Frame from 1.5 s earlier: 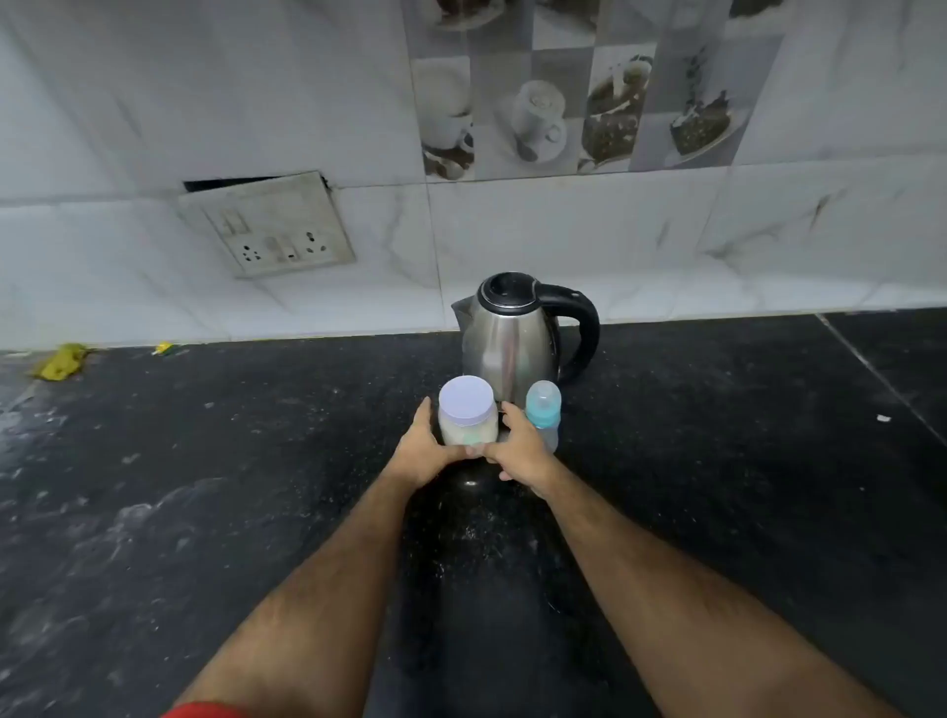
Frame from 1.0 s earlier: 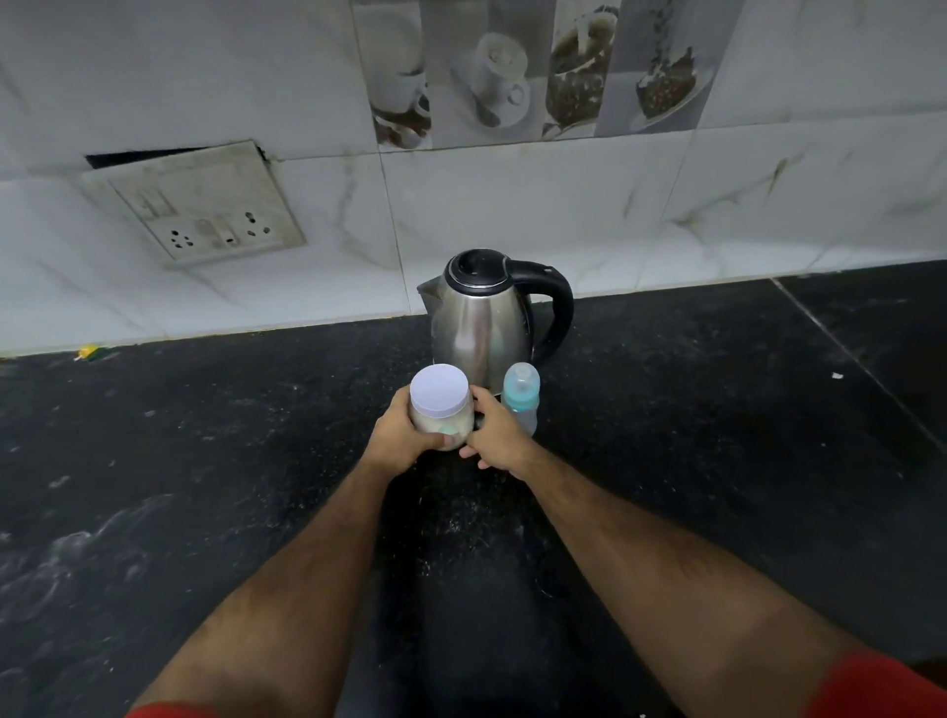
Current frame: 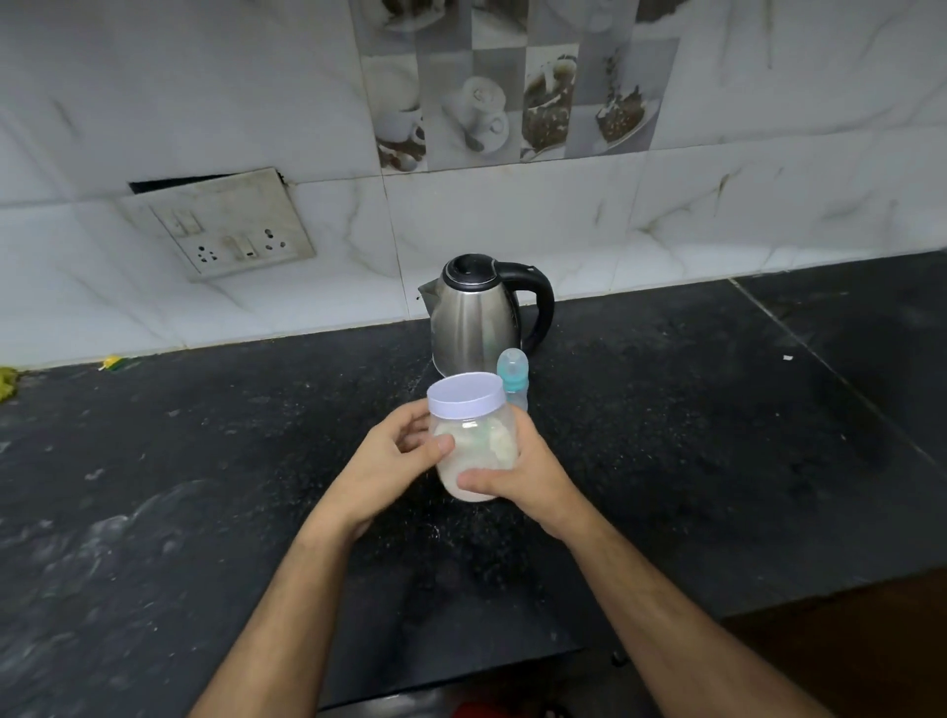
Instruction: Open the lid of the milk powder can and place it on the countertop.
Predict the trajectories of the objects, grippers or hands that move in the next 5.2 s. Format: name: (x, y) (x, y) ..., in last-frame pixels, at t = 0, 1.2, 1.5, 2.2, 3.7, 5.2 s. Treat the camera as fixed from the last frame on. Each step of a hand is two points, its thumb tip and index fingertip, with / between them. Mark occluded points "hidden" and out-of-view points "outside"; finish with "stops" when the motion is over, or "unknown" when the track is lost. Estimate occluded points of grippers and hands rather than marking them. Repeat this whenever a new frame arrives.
clear milk powder jar: (475, 449) (460, 426) (455, 427) (456, 435) (459, 449) (452, 442)
lavender jar lid: (466, 392) (449, 369) (447, 359) (439, 378) (446, 394) (326, 460)
left hand: (458, 443)/(447, 405) (479, 377)/(455, 353) (483, 360)/(453, 329) (461, 393)/(432, 331) (473, 419)/(455, 369) (322, 458)/(303, 464)
right hand: (455, 487)/(475, 412) (426, 474)/(466, 393) (434, 454)/(459, 389) (441, 464)/(460, 402) (446, 481)/(463, 412) (437, 479)/(461, 419)

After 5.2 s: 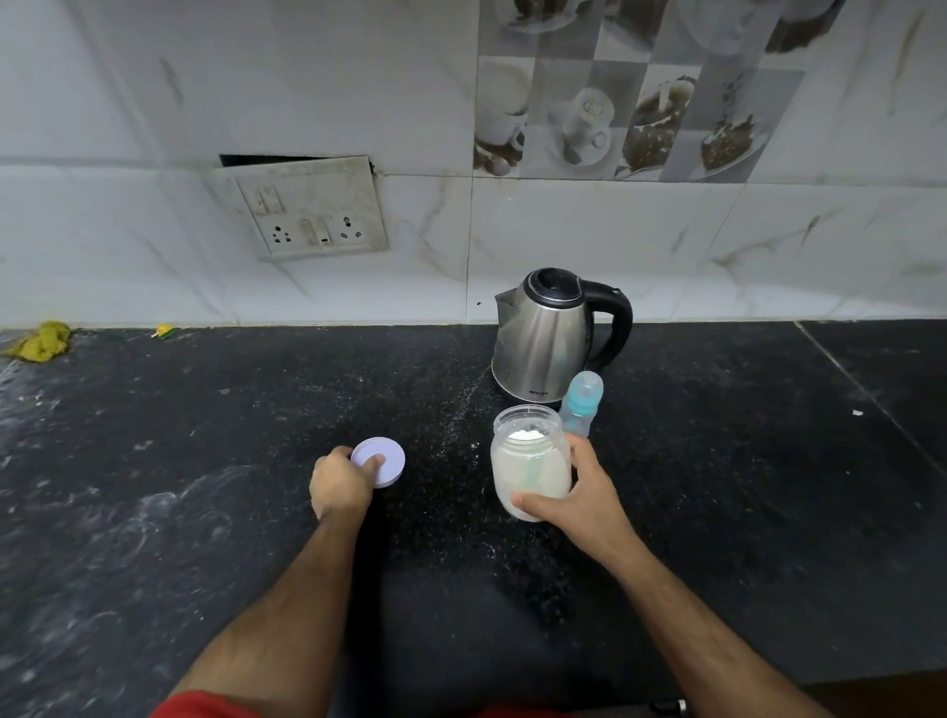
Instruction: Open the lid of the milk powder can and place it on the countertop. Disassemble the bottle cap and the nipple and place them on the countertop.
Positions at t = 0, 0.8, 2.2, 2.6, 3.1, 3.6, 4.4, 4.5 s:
clear milk powder jar: (531, 465) (445, 453) (431, 447) stops
clear baby bottle: (576, 422) (576, 422) (576, 422) (576, 422) (576, 432) (619, 462) (616, 508) (622, 503)
clear dome bottle cap: (586, 386) (586, 386) (586, 386) (586, 386) (582, 391) (619, 409) (617, 445) (625, 439)
nipple with teal ring: (582, 403) (582, 403) (582, 403) (582, 403) (582, 407) (622, 430) (623, 474) (630, 468)
left hand: (377, 459)/(356, 461) (393, 485)/(423, 453) (543, 460)/(545, 449) (576, 427)/(552, 403) (567, 432)/(563, 401) (608, 453)/(606, 439) (615, 451)/(618, 451) (624, 448)/(622, 438)
right hand: (517, 503)/(544, 442) (429, 497)/(457, 438) (596, 470)/(604, 454) (615, 443)/(625, 407) (599, 444)/(582, 411) (599, 481)/(616, 446) (592, 523)/(615, 488) (598, 516)/(619, 484)

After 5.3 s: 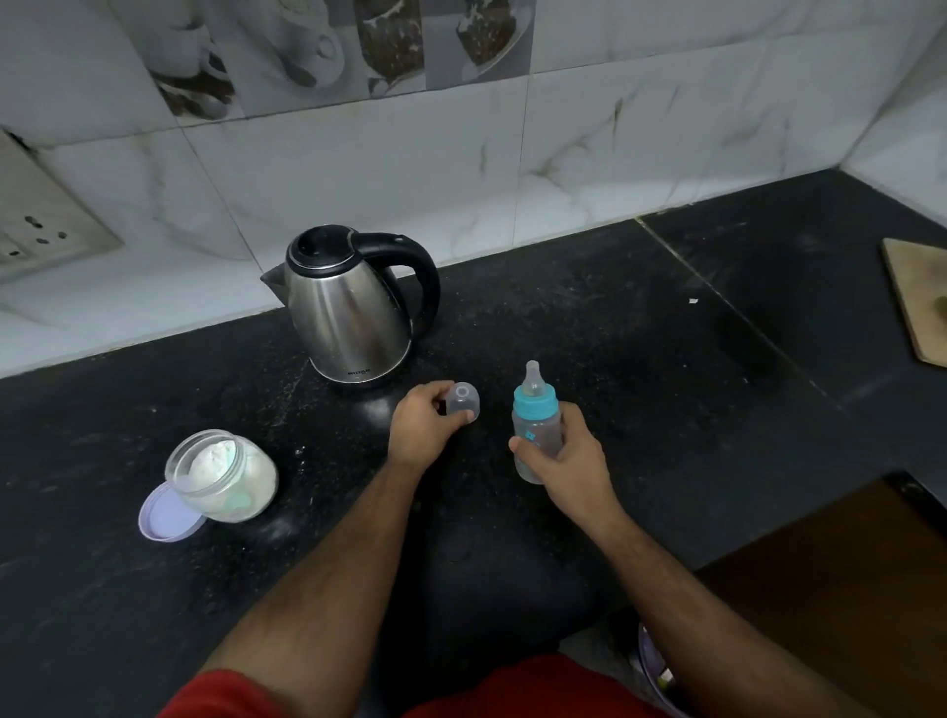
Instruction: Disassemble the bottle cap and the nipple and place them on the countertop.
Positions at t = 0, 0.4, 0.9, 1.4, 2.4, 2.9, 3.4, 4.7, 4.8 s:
clear baby bottle: (537, 443) (538, 439) (470, 472) (440, 453) (441, 461) (436, 465) (427, 464) (494, 426) (495, 424)
nipple with teal ring: (534, 395) (530, 392) (445, 403) (403, 392) (414, 409) (412, 413) stops
left hand: (471, 414)/(456, 385) (471, 412)/(437, 374) (493, 423)/(502, 405) (447, 400)/(460, 405) (461, 405)/(450, 383) (433, 419)/(431, 404) (405, 430)/(424, 415) (416, 431)/(403, 401) (415, 434)/(402, 404)
right hand: (513, 439)/(540, 408) (514, 437)/(537, 401) (443, 485)/(433, 432) (414, 480)/(427, 461) (414, 497)/(439, 462) (407, 497)/(427, 461) (401, 495)/(424, 456) (477, 454)/(496, 408) (477, 452)/(495, 407)

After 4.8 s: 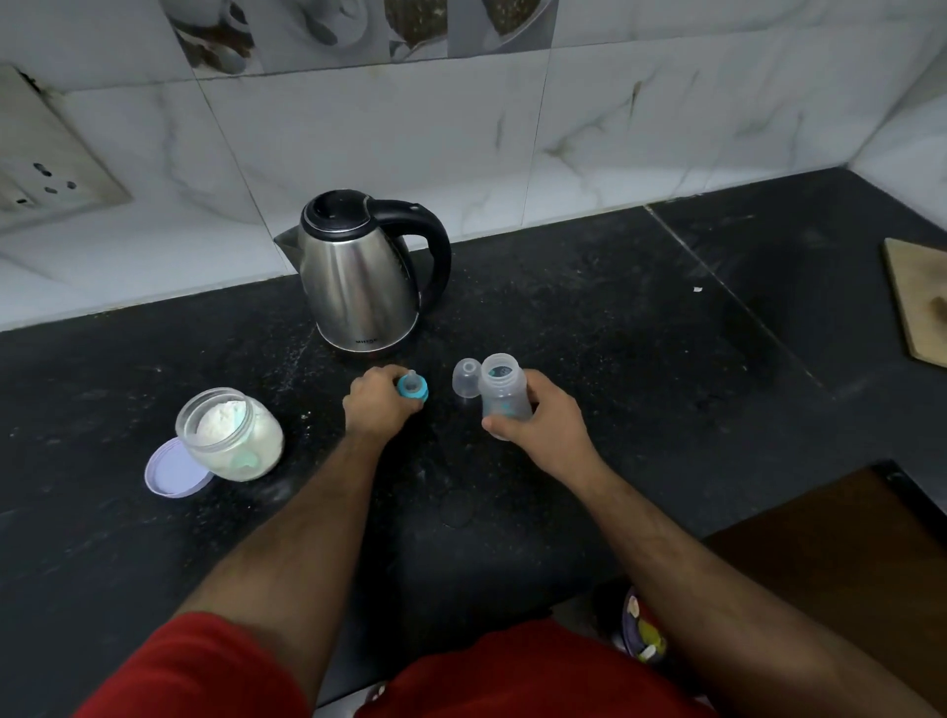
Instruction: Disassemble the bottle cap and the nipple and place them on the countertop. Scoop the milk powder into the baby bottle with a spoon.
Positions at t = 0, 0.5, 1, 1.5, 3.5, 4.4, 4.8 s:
clear baby bottle: (505, 394) (482, 402) (356, 444) (328, 455) stops
left hand: (421, 405)/(408, 375) (400, 409)/(399, 389) (320, 489)/(343, 451) (278, 504)/(284, 475) (263, 460)/(213, 411) (265, 451)/(224, 407) (265, 458)/(223, 404)
right hand: (485, 421)/(504, 378) (464, 430)/(483, 386) (351, 481)/(356, 435) (334, 486)/(340, 427) (238, 413)/(250, 410) (248, 414)/(262, 414) (258, 409)/(257, 414)

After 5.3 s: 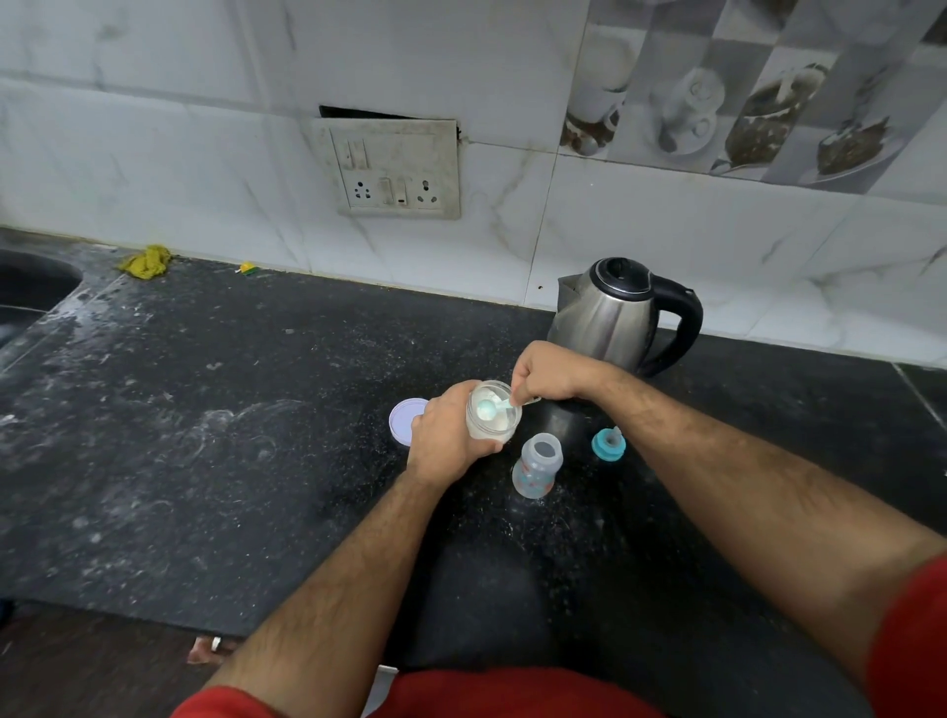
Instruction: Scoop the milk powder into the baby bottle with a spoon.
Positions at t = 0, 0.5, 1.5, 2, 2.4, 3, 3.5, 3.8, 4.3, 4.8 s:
small mint green scoop: (499, 407) (504, 411) (514, 417) (510, 406) (550, 410) (567, 444) (563, 449) (563, 450) (562, 447) (539, 404)
left hand: (505, 441)/(489, 392) (506, 446)/(490, 390) (503, 445)/(489, 389) (499, 447)/(476, 391) (485, 453)/(448, 408) (544, 483)/(521, 434) (545, 480)/(531, 438) (545, 480)/(535, 441) (546, 481)/(531, 439) (480, 450)/(475, 449)
right hand: (516, 406)/(520, 402) (496, 403)/(500, 406) (527, 417)/(532, 416) (522, 407)/(524, 408) (564, 415)/(565, 419) (588, 443)/(585, 453) (583, 458)/(593, 470) (584, 466)/(595, 481) (583, 462)/(593, 474) (570, 406)/(565, 419)

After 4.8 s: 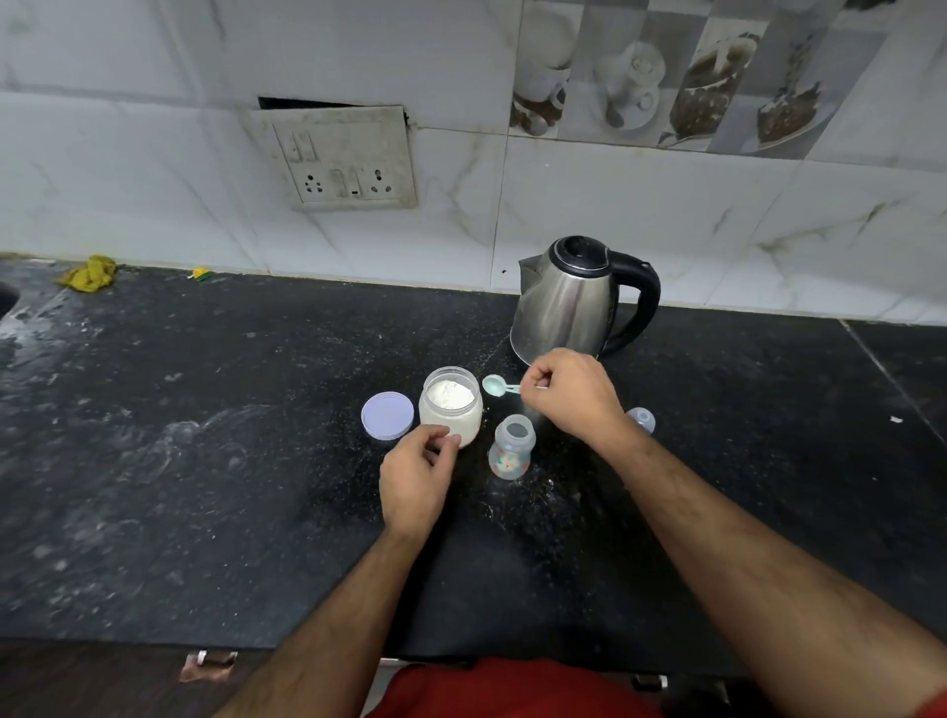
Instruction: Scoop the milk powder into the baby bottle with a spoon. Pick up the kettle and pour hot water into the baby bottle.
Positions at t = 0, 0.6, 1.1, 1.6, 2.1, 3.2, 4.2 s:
clear baby bottle: (512, 447) (512, 447) (512, 447) (512, 447) (512, 447) (528, 398) (528, 436)
small mint green scoop: (505, 386) (445, 401) (446, 395) (446, 395) (446, 395) hidden hidden
steel electric kettle: (567, 303) (567, 303) (567, 303) (567, 303) (567, 303) (566, 307) (634, 313)
left hand: (454, 437)/(449, 436) (443, 431)/(417, 401) (445, 429)/(425, 401) (424, 424)/(405, 394) (481, 464)/(467, 439) (543, 415)/(524, 379) (540, 455)/(525, 415)
right hand: (537, 386)/(533, 399) (461, 390)/(457, 402) (503, 374)/(493, 371) (484, 401)/(463, 403) (535, 371)/(524, 359) (622, 307)/(625, 298) (722, 312)/(732, 312)

